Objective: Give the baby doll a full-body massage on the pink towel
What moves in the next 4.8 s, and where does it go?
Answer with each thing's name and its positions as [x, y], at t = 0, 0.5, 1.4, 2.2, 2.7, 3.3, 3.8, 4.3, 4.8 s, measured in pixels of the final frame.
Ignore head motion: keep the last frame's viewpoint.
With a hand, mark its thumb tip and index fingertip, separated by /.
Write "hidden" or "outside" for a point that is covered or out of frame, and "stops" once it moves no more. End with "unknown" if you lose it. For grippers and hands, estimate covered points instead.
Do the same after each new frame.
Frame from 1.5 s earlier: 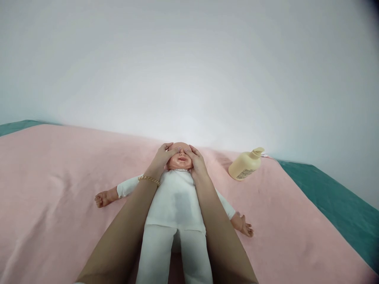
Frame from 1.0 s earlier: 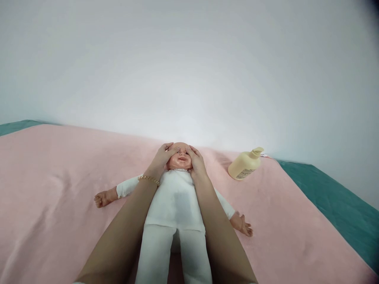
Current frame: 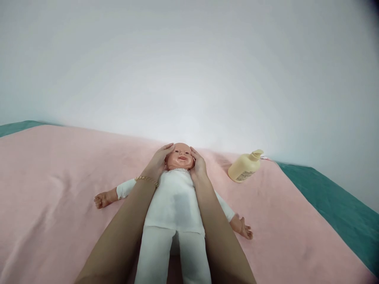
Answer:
left hand: [176, 146]/[176, 145] [179, 147]/[174, 146] [177, 145]/[177, 146] [175, 147]/[176, 145] [173, 153]/[172, 149] [180, 165]/[170, 148] [181, 163]/[169, 147] [174, 160]/[168, 146] [181, 165]/[171, 147]
right hand: [190, 151]/[191, 148] [185, 149]/[188, 147] [188, 150]/[189, 148] [190, 151]/[190, 148] [185, 163]/[190, 153] [183, 166]/[193, 152] [184, 164]/[193, 152] [189, 162]/[193, 152] [183, 165]/[192, 151]

